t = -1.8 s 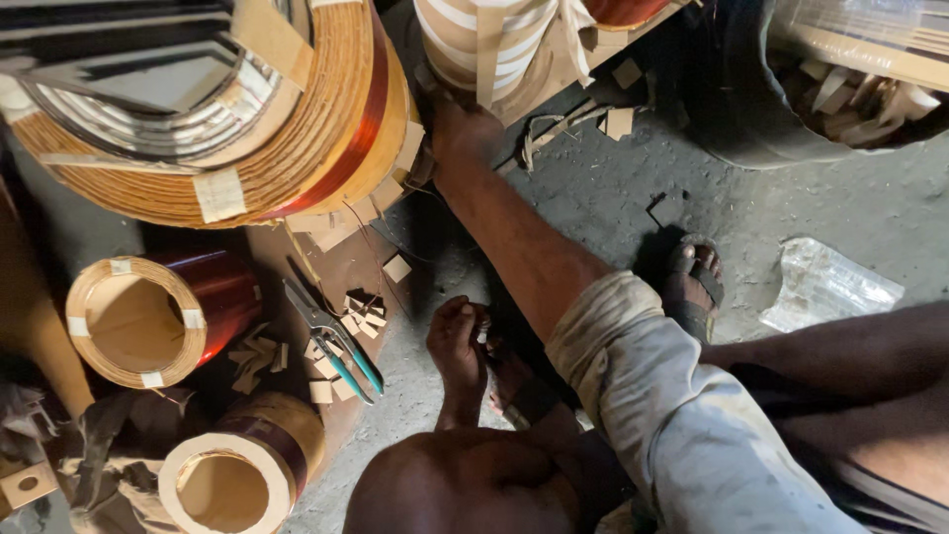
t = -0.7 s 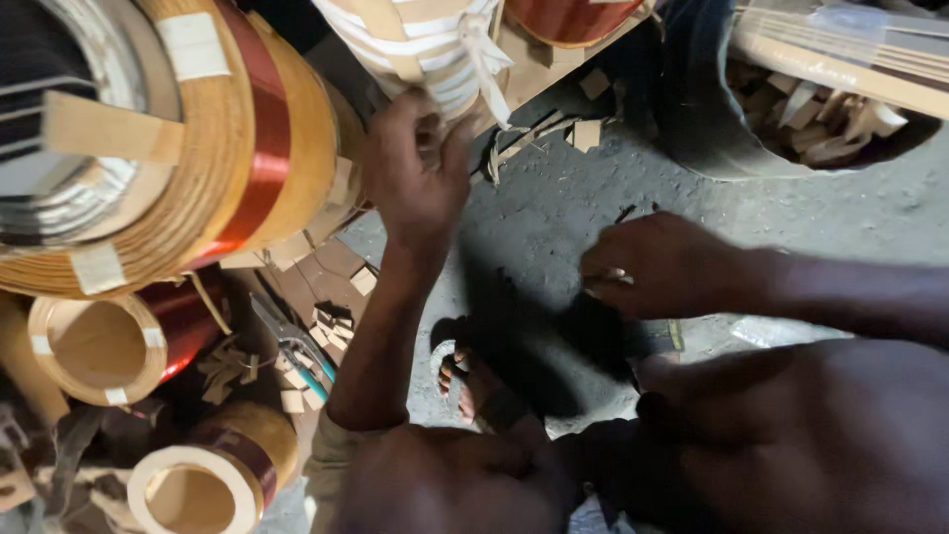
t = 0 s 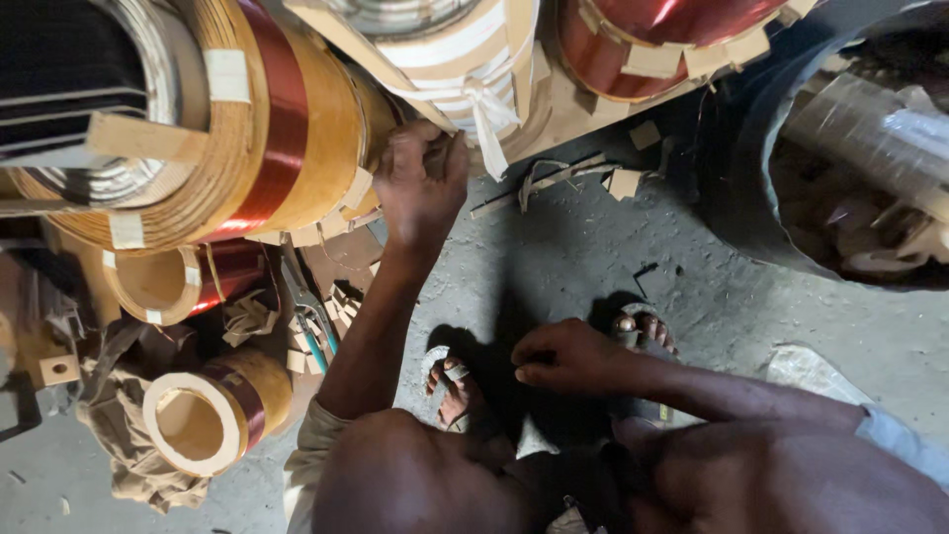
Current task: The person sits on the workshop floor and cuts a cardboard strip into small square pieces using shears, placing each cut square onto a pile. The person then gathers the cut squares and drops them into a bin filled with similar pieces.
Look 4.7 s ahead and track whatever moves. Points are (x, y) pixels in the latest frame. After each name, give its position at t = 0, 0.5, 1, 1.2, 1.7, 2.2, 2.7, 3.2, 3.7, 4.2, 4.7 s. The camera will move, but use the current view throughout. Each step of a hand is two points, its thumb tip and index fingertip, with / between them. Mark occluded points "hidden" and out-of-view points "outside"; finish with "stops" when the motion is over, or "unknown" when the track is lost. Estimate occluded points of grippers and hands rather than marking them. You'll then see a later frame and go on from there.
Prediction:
taped bundle of cardboard strips: (882, 145) (882, 145) (882, 145) (882, 145) (882, 145) outside outside outside stops
left hand: (459, 137)/(435, 134) (469, 134)/(446, 129) (441, 251)/(424, 226) (422, 309)/(415, 284) (361, 327)/(356, 315) (375, 336)/(364, 324) (380, 333)/(370, 324) (420, 323)/(416, 315) (485, 342)/(483, 332) (531, 201)/(544, 162) (517, 153)/(528, 113)
right hand: (523, 378)/(519, 360) (529, 358)/(527, 343) (604, 304)/(599, 283) (782, 234)/(774, 199) (823, 246)/(755, 189) (865, 248)/(798, 165) (905, 253)/(874, 201) (797, 246)/(753, 201) (824, 233)/(787, 201) (824, 235)/(797, 212) (826, 239)/(815, 227)

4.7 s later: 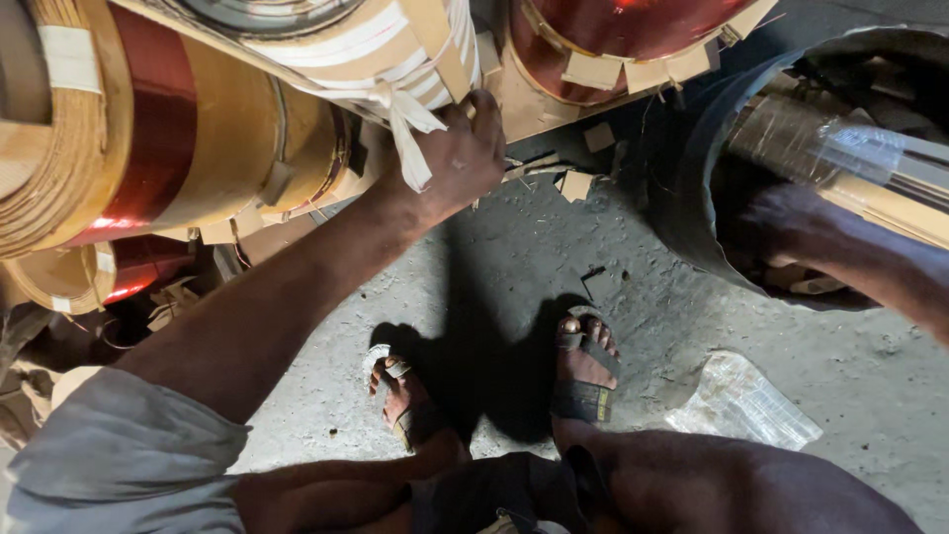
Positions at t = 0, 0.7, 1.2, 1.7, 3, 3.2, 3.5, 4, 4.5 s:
handful of cardboard squares: hidden hidden hidden hidden (798, 215) (859, 218) (774, 241) (479, 273) (505, 249)
left hand: (468, 147)/(480, 105) (467, 143)/(473, 128) (477, 271)/(493, 244) (400, 310)/(399, 266) outside (410, 62)/outside (441, 286)/(452, 238) (442, 241)/(483, 227) (472, 248)/(504, 231)
right hand: (767, 250)/(758, 238) (765, 250)/(749, 237) (758, 257)/(737, 243) (762, 248)/(741, 228) (784, 227)/(812, 181) (833, 227)/(898, 186) (755, 257)/(774, 229) (479, 279)/(467, 248) (497, 247)/(503, 228)

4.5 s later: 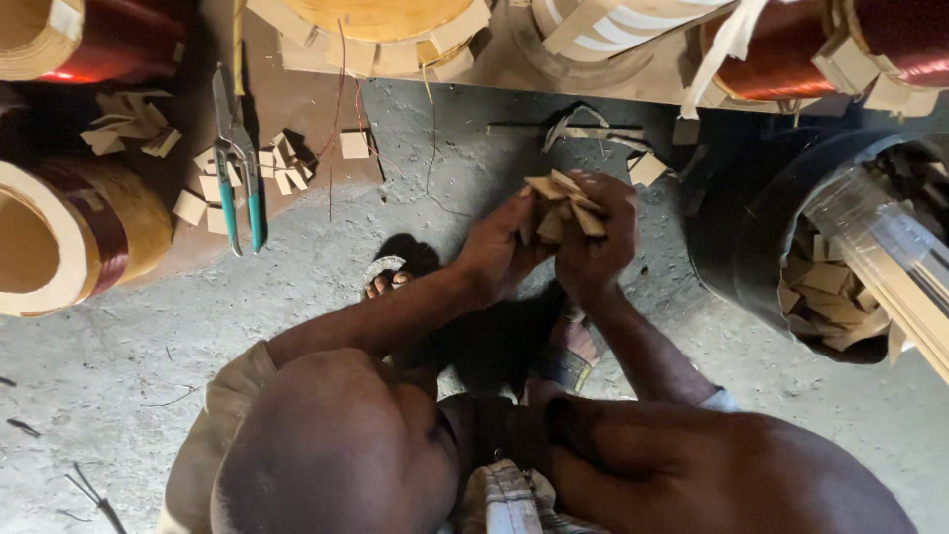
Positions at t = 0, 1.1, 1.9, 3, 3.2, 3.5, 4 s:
handful of cardboard squares: (564, 206) (522, 236) (499, 233) (436, 259) (447, 255) (480, 254) (518, 278)
single cardboard square: hidden (467, 144) (467, 144) (465, 152) (493, 180) hidden hidden
left hand: (521, 192)/(555, 187) (504, 197)/(538, 197) (496, 207)/(507, 190) (413, 242)/(451, 219) (436, 237)/(471, 219) (477, 249)/(502, 211) (531, 288)/(542, 234)
right hand: (568, 202)/(587, 185) (574, 236)/(582, 229) (491, 285)/(523, 209) (473, 171)/(470, 157) (497, 202)/(499, 182) (493, 294)/(503, 250) (519, 297)/(535, 276)

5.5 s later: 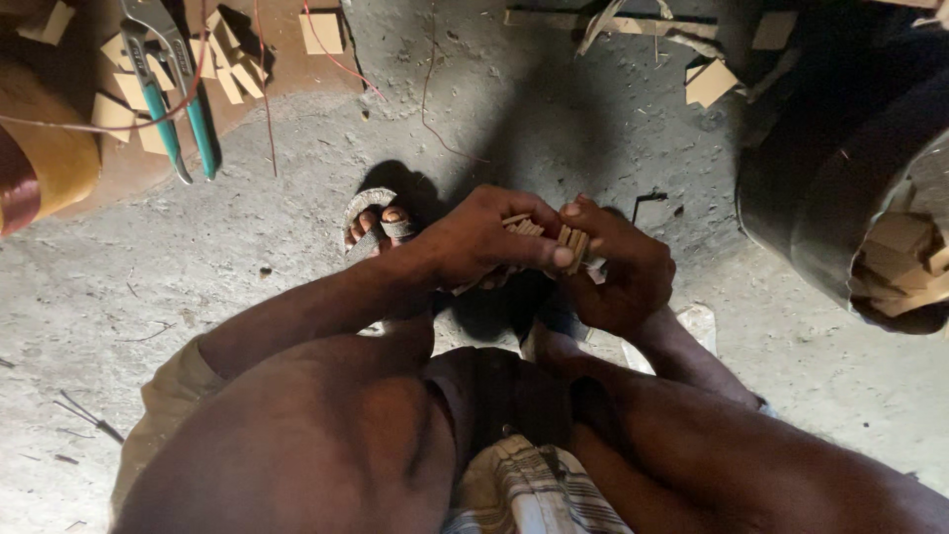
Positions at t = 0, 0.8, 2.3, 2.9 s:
handful of cardboard squares: (534, 240) (530, 241) (492, 223) (456, 223)
left hand: (561, 260)/(558, 249) (545, 255)/(556, 240) (511, 168)/(533, 175) (482, 183)/(492, 179)
right hand: (556, 262)/(593, 237) (550, 254)/(561, 216) (552, 179)/(574, 151) outside

